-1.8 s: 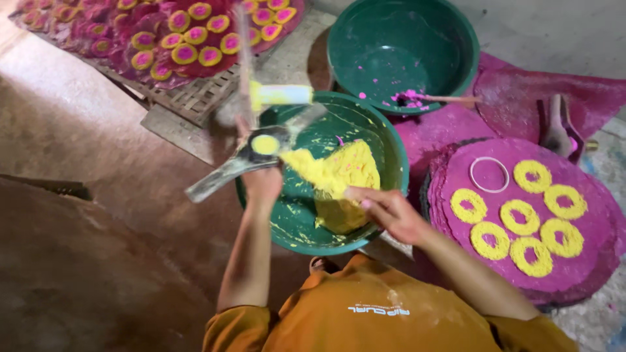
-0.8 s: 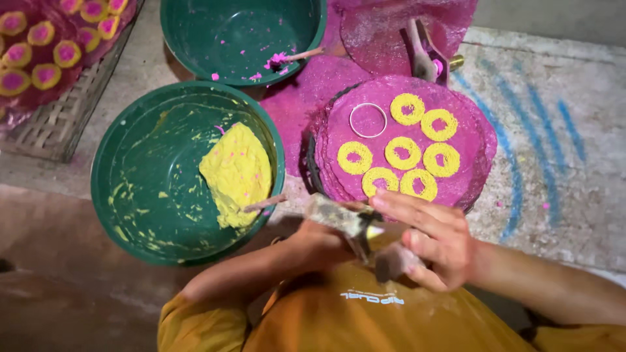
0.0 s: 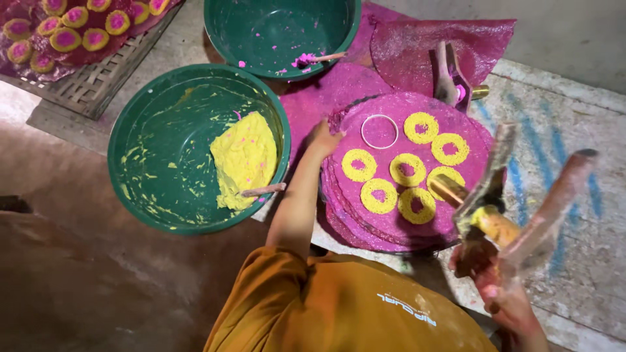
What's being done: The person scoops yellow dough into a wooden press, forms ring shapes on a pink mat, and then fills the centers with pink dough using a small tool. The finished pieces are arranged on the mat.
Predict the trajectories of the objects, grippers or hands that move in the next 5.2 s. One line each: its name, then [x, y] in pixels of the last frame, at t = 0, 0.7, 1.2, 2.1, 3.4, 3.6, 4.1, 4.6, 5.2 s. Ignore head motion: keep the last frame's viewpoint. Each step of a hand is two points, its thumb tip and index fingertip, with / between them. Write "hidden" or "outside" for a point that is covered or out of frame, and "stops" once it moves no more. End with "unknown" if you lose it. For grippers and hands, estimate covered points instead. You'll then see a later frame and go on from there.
wooden dough press with yellow residue: [499, 227] [492, 201] [469, 186] [404, 134] [400, 133] [391, 128] [463, 161] [518, 199] [529, 210]
white plastic ring mold: [379, 131] [379, 131] [370, 145] [368, 152] [368, 152] [368, 152] [372, 156] [337, 164] [348, 145]
round pink mat stack on turntable: [406, 171] [394, 159] [403, 161] stops
left hand: [344, 129]/[325, 112] [350, 200]/[335, 152] [371, 173]/[355, 130] [338, 89]/[348, 79] [340, 84]/[353, 85] [339, 75]/[361, 73] [377, 182]/[365, 129] [341, 189]/[320, 141] [348, 161]/[315, 121]
right hand: [486, 289]/[465, 244] [478, 259]/[477, 232] [484, 232]/[447, 208] [437, 145]/[419, 179] [419, 147]/[422, 163] [410, 145]/[405, 146] [474, 203]/[451, 199] [526, 249]/[495, 213] [537, 265]/[499, 226]

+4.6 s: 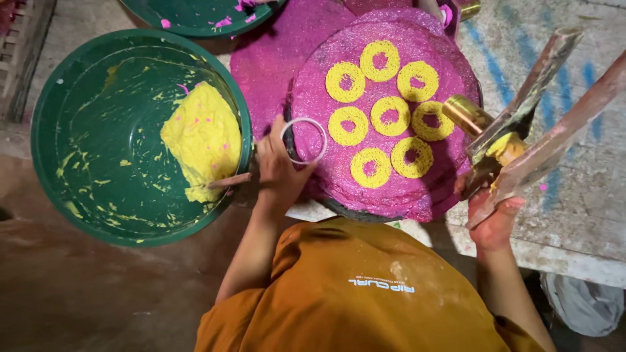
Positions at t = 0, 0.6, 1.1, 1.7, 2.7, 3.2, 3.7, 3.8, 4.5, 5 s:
wooden dough press with yellow residue: [514, 149] [524, 159] [455, 135] [333, 133] [327, 136] [336, 125] [377, 104] [394, 102] [539, 88] [523, 88]
white plastic ring mold: [304, 141] [316, 109] [317, 158] [317, 158] [317, 158] [317, 158] [316, 164] [315, 165] [280, 196] [290, 194]
left hand: [316, 163]/[279, 116] [319, 127]/[272, 87] [302, 170]/[284, 148] [220, 98]/[246, 105] [225, 103]/[247, 113] [257, 94]/[301, 99] [324, 180]/[285, 140] [334, 182]/[293, 142] [296, 208]/[262, 185] [305, 207]/[277, 186]
right hand: [522, 207]/[488, 164] [534, 225]/[492, 179] [488, 183]/[441, 165] [365, 129]/[388, 165] [354, 138]/[374, 156] [365, 130]/[377, 141] [410, 130]/[389, 134] [422, 128]/[403, 136] [530, 122]/[559, 125] [440, 30]/[476, 8]

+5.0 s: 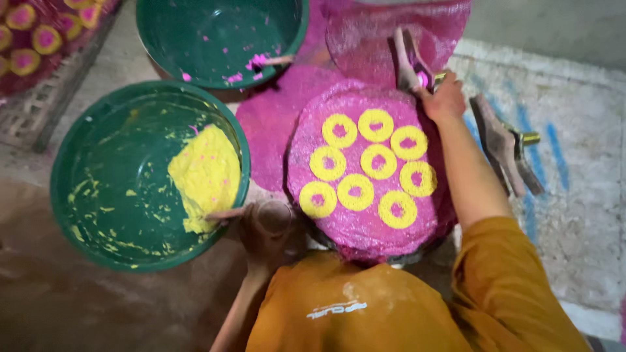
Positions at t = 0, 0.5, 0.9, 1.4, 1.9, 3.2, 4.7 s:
wooden dough press with pink residue: [415, 70] [461, 20] [409, 104] [319, 159] [308, 157] [338, 97] [352, 151]
white plastic ring mold: [274, 217] [268, 218] [264, 212] [260, 206] stops
left hand: [287, 232]/[262, 208] [281, 236]/[268, 218] [310, 141]/[299, 92] [247, 110]/[271, 116] [240, 111]/[263, 122] [279, 47]/[293, 58] [302, 98]/[312, 110]
right hand: [416, 89]/[445, 75] [453, 28]/[482, 16] [411, 154]/[408, 141] [372, 174]/[370, 208] [351, 176]/[362, 200] [385, 118]/[396, 141] [389, 168]/[389, 174]

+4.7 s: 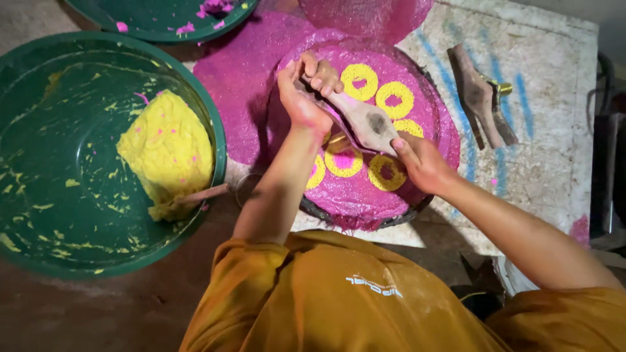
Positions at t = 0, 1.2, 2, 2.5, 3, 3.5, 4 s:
wooden dough press with pink residue: [367, 125] [363, 125] [175, 312] [86, 150] [93, 137] outside outside
wooden spatula with pink dough: outside outside outside outside outside [191, 0] [194, 2]
clump of pink dough: [215, 7] [215, 7] [215, 7] [215, 7] [215, 7] [215, 7] [187, 26]
left hand: [293, 61]/[307, 74] [313, 140]/[321, 139] [93, 321]/[121, 291] [96, 203]/[106, 192] [96, 182]/[103, 173] outside outside
right hand: [400, 136]/[394, 141] [421, 183]/[409, 144] outside/[279, 295] [71, 136]/outside [71, 143]/outside outside outside

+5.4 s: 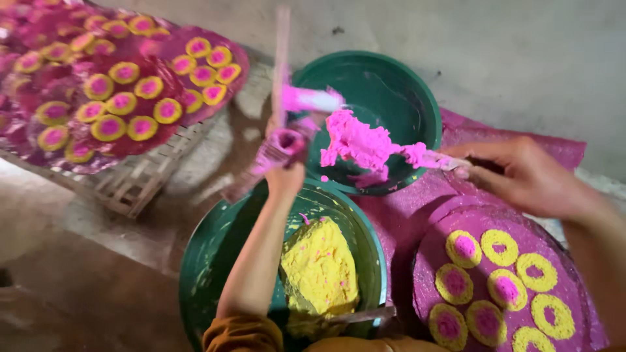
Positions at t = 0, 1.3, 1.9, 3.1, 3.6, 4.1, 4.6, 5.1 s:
wooden dough press with pink residue: [286, 127] [262, 244] [303, 290] [258, 248] [254, 219] [229, 232] outside outside
wooden spatula with pink dough: [430, 158] [348, 233] [431, 249] [321, 284] [332, 250] [397, 187] [419, 200] [419, 200]
clump of pink dough: [358, 143] [291, 255] [311, 291] [265, 257] [254, 228] [221, 251] outside hidden
left hand: [301, 140]/[297, 134] [291, 259]/[273, 236] [327, 302]/[316, 265] [275, 252]/[257, 234] [270, 231]/[249, 204] [255, 266]/[255, 246] outside outside
right hand: [448, 174]/[430, 155] [375, 287]/[360, 257] [370, 312]/[357, 296] [355, 331]/[334, 302] [356, 283]/[343, 257] [428, 193]/[420, 185] outside outside

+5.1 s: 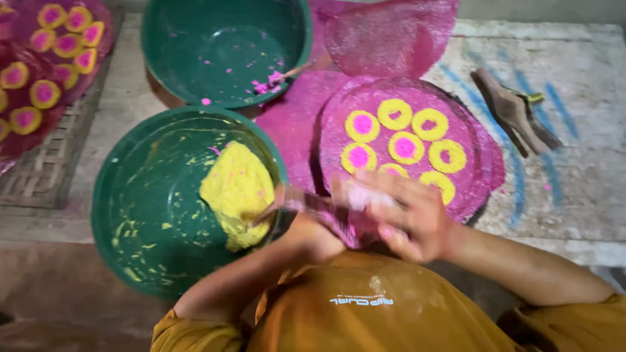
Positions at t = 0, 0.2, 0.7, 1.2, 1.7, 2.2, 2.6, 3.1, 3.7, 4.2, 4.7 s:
wooden dough press with pink residue: [347, 210] [407, 194] [571, 144] [531, 146] [435, 174] [407, 154] [401, 153] [452, 159] [461, 153] [482, 146] [496, 127]
left hand: [369, 233]/[374, 224] [403, 214]/[400, 185] [386, 239]/[365, 218] [321, 173]/[319, 151] [343, 131]/[378, 100] [326, 123]/[336, 115] [326, 121]/[337, 117] [373, 113]/[384, 111] [391, 101]/[407, 97] [420, 90]/[429, 94] [437, 63]/[450, 67]
right hand: [378, 233]/[366, 204] [466, 236]/[410, 189] [562, 217]/[524, 168] [547, 206]/[503, 173] [476, 181]/[444, 204] [441, 162]/[434, 195] [435, 166]/[428, 188] [486, 169]/[473, 199] [496, 164]/[463, 186] [519, 164]/[501, 191] [538, 141]/[505, 175]

